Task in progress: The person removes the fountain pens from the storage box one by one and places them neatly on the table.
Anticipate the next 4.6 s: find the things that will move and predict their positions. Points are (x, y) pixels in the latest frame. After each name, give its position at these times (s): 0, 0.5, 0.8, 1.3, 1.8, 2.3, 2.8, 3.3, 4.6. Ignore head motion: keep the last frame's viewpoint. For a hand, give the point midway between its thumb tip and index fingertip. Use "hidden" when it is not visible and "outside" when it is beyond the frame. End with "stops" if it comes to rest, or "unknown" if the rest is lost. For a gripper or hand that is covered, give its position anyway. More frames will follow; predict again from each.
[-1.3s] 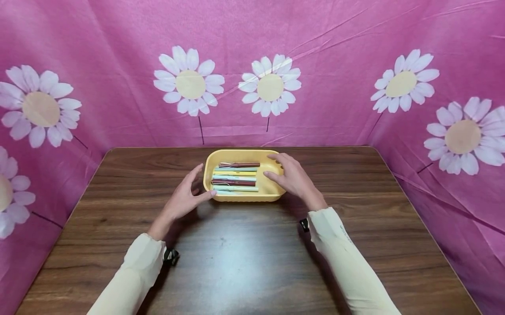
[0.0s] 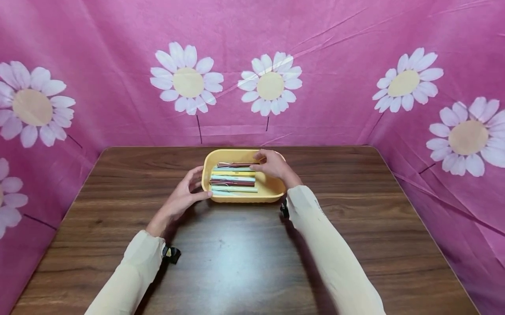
dark red fountain pen: (237, 164) (238, 164) (237, 165) (237, 166) (237, 164) (239, 164) (243, 162) (246, 162) (286, 158)
right hand: (257, 163) (255, 166) (256, 167) (256, 171) (256, 165) (258, 163) (259, 161) (266, 159) (313, 159)

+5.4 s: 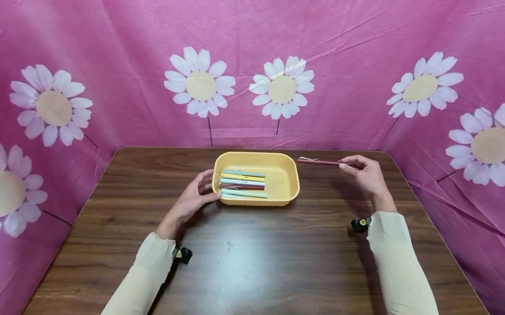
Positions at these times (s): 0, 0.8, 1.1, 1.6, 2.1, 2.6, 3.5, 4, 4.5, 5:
dark red fountain pen: (320, 162) (326, 171) stops
right hand: (347, 163) (348, 172) (349, 171) (347, 171) (348, 165) (334, 156) (305, 157) (288, 163) (277, 166) (269, 171)

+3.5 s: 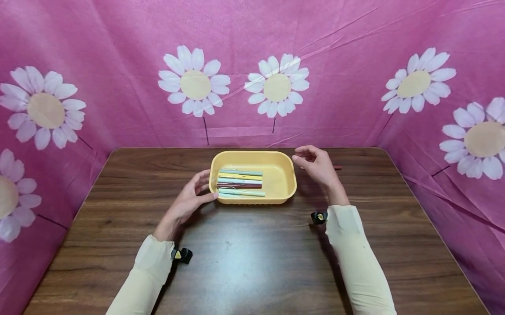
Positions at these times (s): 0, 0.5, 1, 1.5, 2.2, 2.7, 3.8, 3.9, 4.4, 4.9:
right hand: (301, 154) (284, 161) (273, 164) (265, 169) (259, 175) (261, 177) (262, 172) (262, 171) (262, 167) (264, 164)

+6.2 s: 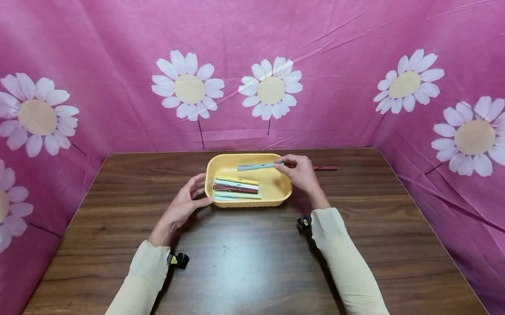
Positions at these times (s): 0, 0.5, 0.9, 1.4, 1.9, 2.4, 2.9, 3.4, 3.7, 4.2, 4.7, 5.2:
gray-green fountain pen: (257, 166) (272, 166) (277, 165) (293, 161) (304, 163) (310, 165) (319, 167) (318, 170) stops
right hand: (281, 165) (293, 163) (300, 163) (317, 161) (329, 162) (336, 164) (345, 167) (344, 169) (344, 170) (343, 171) (343, 172) (346, 169)

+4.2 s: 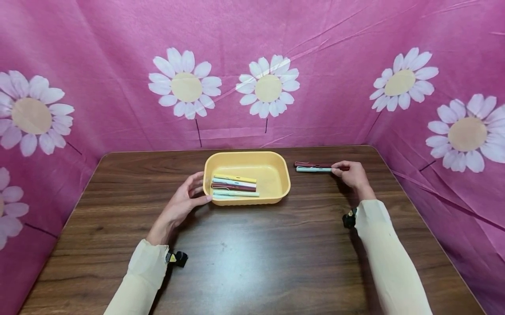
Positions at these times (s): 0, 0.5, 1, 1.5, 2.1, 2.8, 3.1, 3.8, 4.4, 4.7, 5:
right hand: (339, 169) (340, 169) (342, 166) (339, 160) (323, 152) (302, 153) (291, 157) (262, 172) (249, 180) stops

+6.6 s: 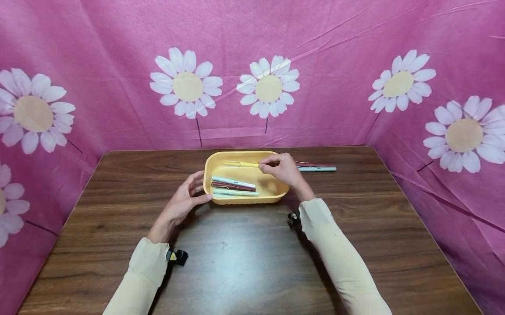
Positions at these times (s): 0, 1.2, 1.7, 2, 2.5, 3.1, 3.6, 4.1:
yellow fountain pen: (243, 164) (273, 166) (284, 165) (289, 166) (301, 165) (311, 167) (313, 172) (314, 175)
right hand: (264, 166) (297, 167) (309, 166) (314, 167) (326, 167) (336, 168) (337, 173) (337, 174)

